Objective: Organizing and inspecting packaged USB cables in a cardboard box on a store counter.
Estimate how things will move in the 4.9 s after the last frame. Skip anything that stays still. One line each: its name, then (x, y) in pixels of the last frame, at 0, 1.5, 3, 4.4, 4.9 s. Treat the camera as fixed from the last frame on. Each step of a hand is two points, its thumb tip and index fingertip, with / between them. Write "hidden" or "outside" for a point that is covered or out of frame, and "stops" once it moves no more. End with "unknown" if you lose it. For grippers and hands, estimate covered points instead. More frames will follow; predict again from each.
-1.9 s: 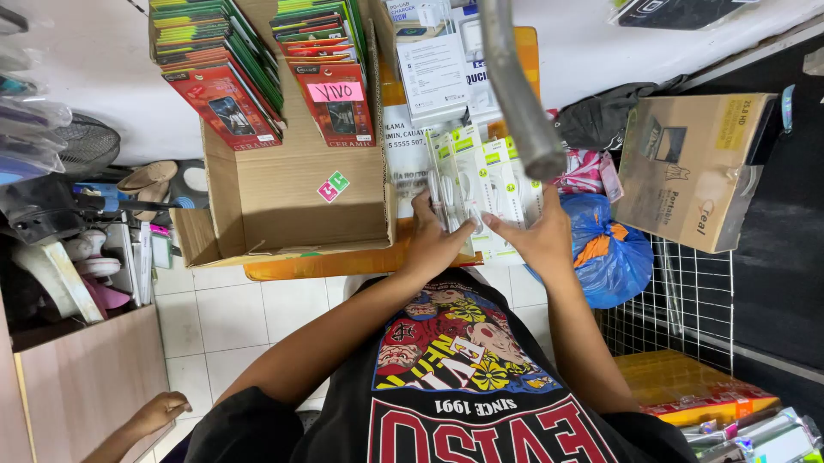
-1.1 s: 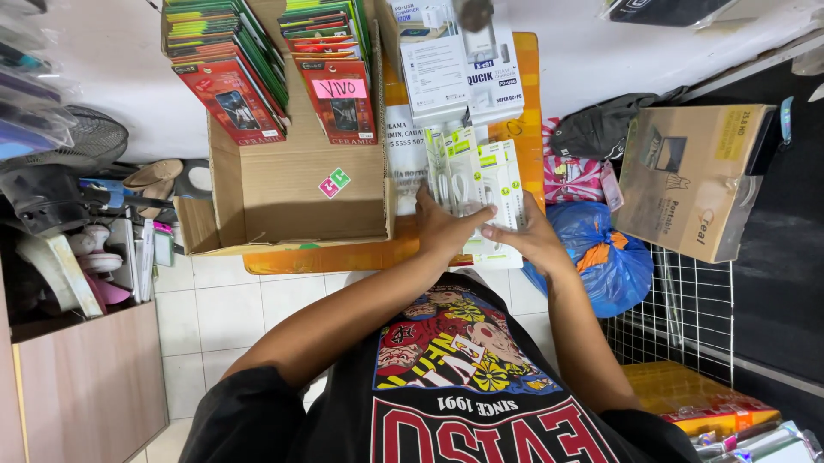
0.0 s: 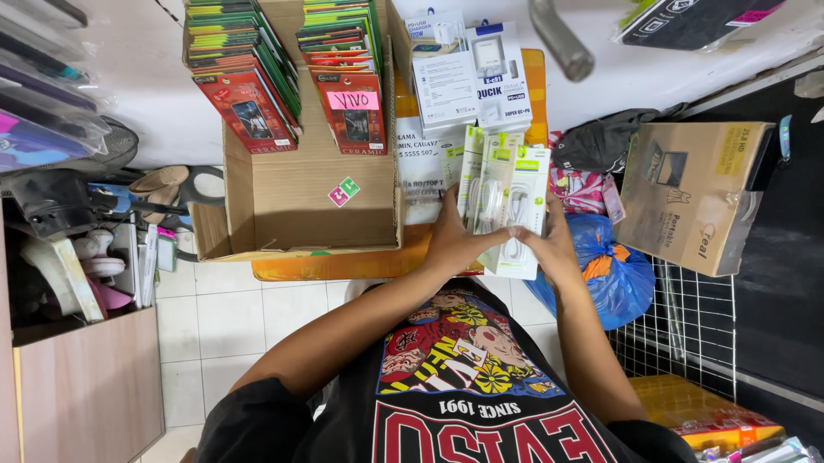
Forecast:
bunch of white and green cable packs: (500, 197) (262, 157) (259, 149) (271, 134) (271, 134)
white and green cable blister pack: hidden (447, 184) (447, 184) (478, 215) (410, 216)
coiled white USB cable: hidden hidden hidden (485, 219) (424, 213)
left hand: (512, 232)/(467, 183) (297, 186)/(222, 154) (303, 192)/(206, 146) (334, 204)/(329, 196) (422, 254)/(414, 210)
right hand: (512, 230)/(533, 192) (296, 193)/(289, 131) (308, 166)/(292, 119) (493, 225)/(493, 218) (423, 251)/(424, 217)

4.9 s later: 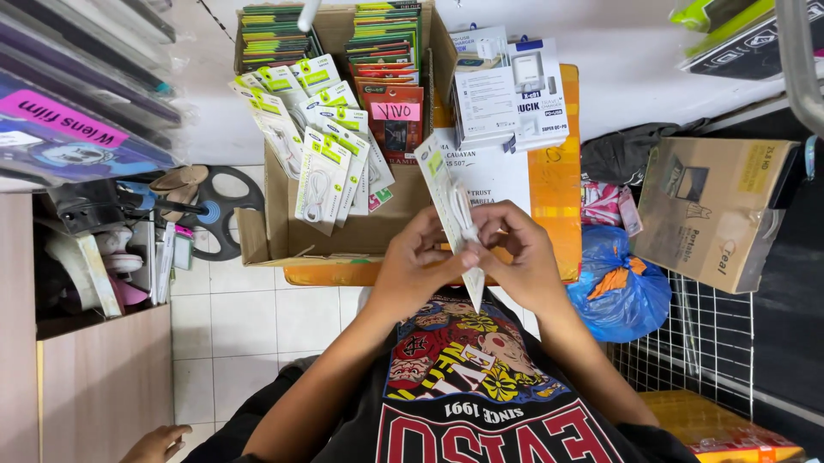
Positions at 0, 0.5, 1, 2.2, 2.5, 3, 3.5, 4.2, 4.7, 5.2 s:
white and green cable blister pack: (453, 219) (340, 163) (316, 199) (332, 201) stops
coiled white USB cable: (463, 216) (351, 174) (326, 210) (336, 213) stops
left hand: (472, 256)/(461, 213) (349, 202)/(347, 177) (320, 211)/(303, 186) (190, 263)/(201, 255) (283, 237)/(291, 230) (296, 243)/(303, 236) (294, 242)/(302, 235) (245, 216)/(276, 196) (252, 207)/(276, 185) (250, 211)/(274, 188)
right hand: (466, 253)/(469, 219) (453, 246)/(448, 213) (447, 250)/(448, 220) (568, 230)/(567, 224) (575, 222)/(563, 215) (586, 222)/(566, 221) (584, 215)/(566, 212) (484, 223)/(481, 195) (448, 207)/(438, 180) (444, 206)/(435, 178)

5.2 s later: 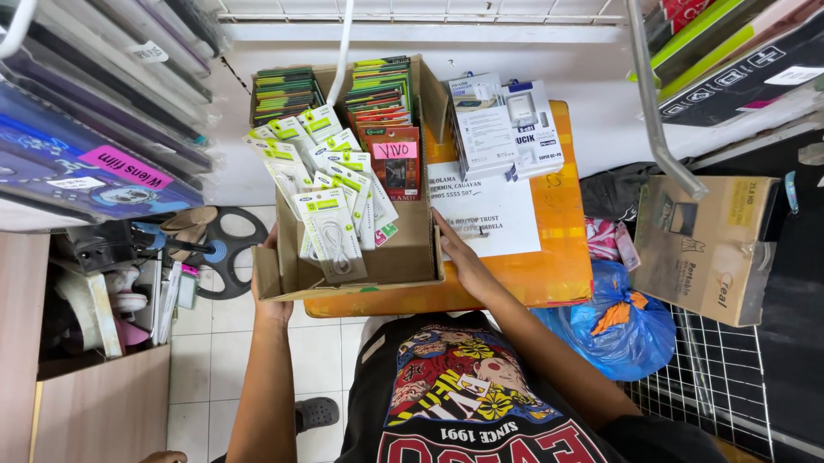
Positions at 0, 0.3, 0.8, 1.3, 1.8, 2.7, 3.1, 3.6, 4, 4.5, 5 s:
left hand: (257, 247)/(279, 224) (254, 246)/(279, 226) (261, 248)/(273, 227) (259, 259)/(272, 242) (284, 284)/(289, 271) (282, 274)/(287, 261) (279, 277)/(287, 264) (289, 285)/(300, 273) (293, 284)/(302, 273) (257, 296)/(262, 281) (347, 240)/(334, 211)
right hand: (444, 237)/(434, 211) (443, 234)/(434, 208) (494, 248)/(501, 219) (538, 260)/(566, 233) (542, 259)/(567, 236) (541, 259)/(567, 235) (540, 261)/(565, 237) (540, 266)/(567, 244) (540, 267)/(568, 247) (538, 264)/(565, 242) (540, 264)/(555, 242)

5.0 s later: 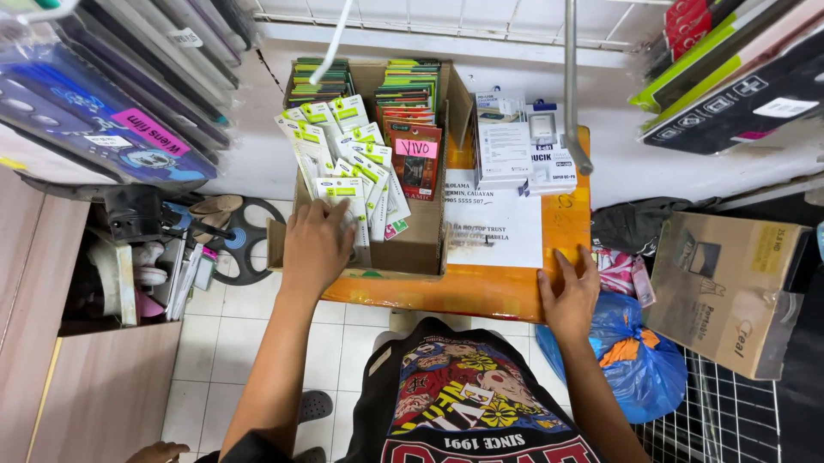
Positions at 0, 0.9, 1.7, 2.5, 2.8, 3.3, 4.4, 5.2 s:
white and green cable blister pack: (345, 212) (338, 237) (448, 256) (486, 262) (476, 261) (483, 274) (480, 261) (473, 231)
coiled white USB cable: (344, 240) (341, 246) (455, 259) (487, 240) (480, 220) (506, 180) (523, 192) (480, 229)
left hand: (352, 226)/(343, 197) (331, 227)/(318, 213) (417, 200)/(431, 200) (457, 196)/(492, 177) (450, 197)/(484, 177) (490, 232)/(512, 236) (514, 252)/(509, 192) (470, 208)/(477, 204)
right hand: (541, 275)/(559, 254) (545, 279)/(560, 258) (468, 297)/(493, 269) (484, 256)/(517, 260) (470, 236)/(504, 245) (491, 191)/(521, 211) (522, 195)/(505, 188) (489, 242)/(500, 229)

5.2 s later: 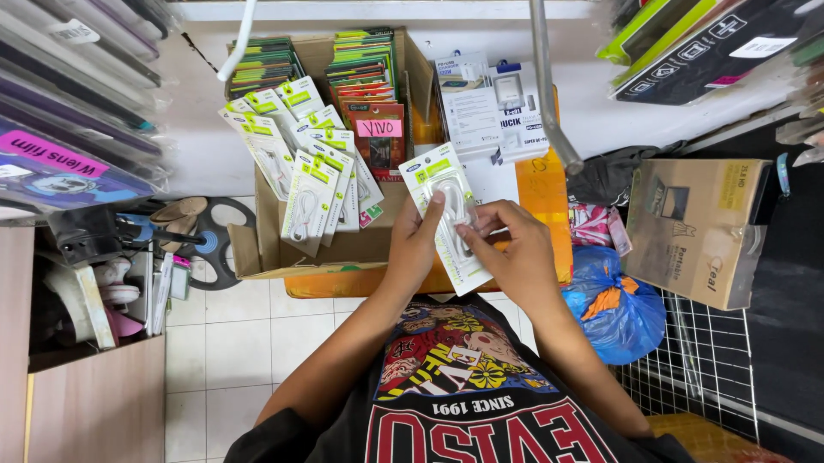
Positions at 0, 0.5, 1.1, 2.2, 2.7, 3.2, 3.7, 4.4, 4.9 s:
white and green cable blister pack: (447, 219) (447, 222) (458, 222) (466, 226) (471, 215) (481, 215) (485, 225) (453, 224) (455, 226)
coiled white USB cable: (453, 216) (452, 226) (463, 223) (500, 196) (538, 229) (531, 231) (526, 232) (483, 227) (488, 243)
left hand: (440, 197)/(447, 191) (448, 204)/(446, 193) (442, 185)/(453, 185) (466, 207)/(462, 187) (469, 201)/(465, 180) (478, 206)/(471, 185) (435, 189)/(409, 157) (412, 193)/(412, 190) (436, 210)/(435, 207)
right hand: (462, 232)/(472, 217) (467, 240)/(466, 215) (472, 238)/(475, 224) (521, 173)/(528, 154) (506, 226)/(507, 212) (494, 230)/(516, 224) (496, 231)/(506, 240) (453, 230)/(485, 225) (471, 246)/(479, 246)

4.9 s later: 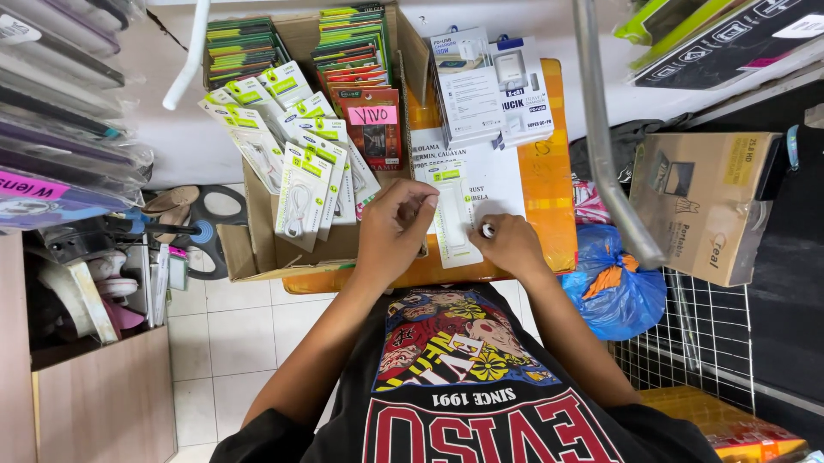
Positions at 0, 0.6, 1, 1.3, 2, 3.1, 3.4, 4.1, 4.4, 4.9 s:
white and green cable blister pack: (453, 213) (453, 213) (453, 213) (453, 213) (442, 201) (442, 167) stops
coiled white USB cable: (488, 230) (459, 211) (455, 220) (453, 217) (441, 206) (439, 211) hidden hidden hidden hidden
white and green cable blister pack: (303, 195) (303, 195) (303, 195) (303, 195) (303, 195) (314, 203) (383, 187) (409, 216) (412, 219) (416, 222)
left hand: (434, 200)/(432, 197) (423, 200)/(422, 196) (419, 200)/(418, 196) (408, 197)/(408, 194) (387, 190)/(387, 188) (305, 198)/(310, 179) (326, 150)/(319, 130) (347, 169)/(416, 148) (364, 172)/(429, 163) (367, 175)/(432, 170)
right hand: (470, 234)/(479, 233) (452, 195)/(457, 196) (452, 202)/(462, 193) (476, 257)/(478, 214) (449, 248)/(465, 210) (456, 225)/(462, 198) (420, 225)/(430, 171) (436, 288)/(429, 237) (437, 281)/(433, 245) (435, 275)/(437, 252)

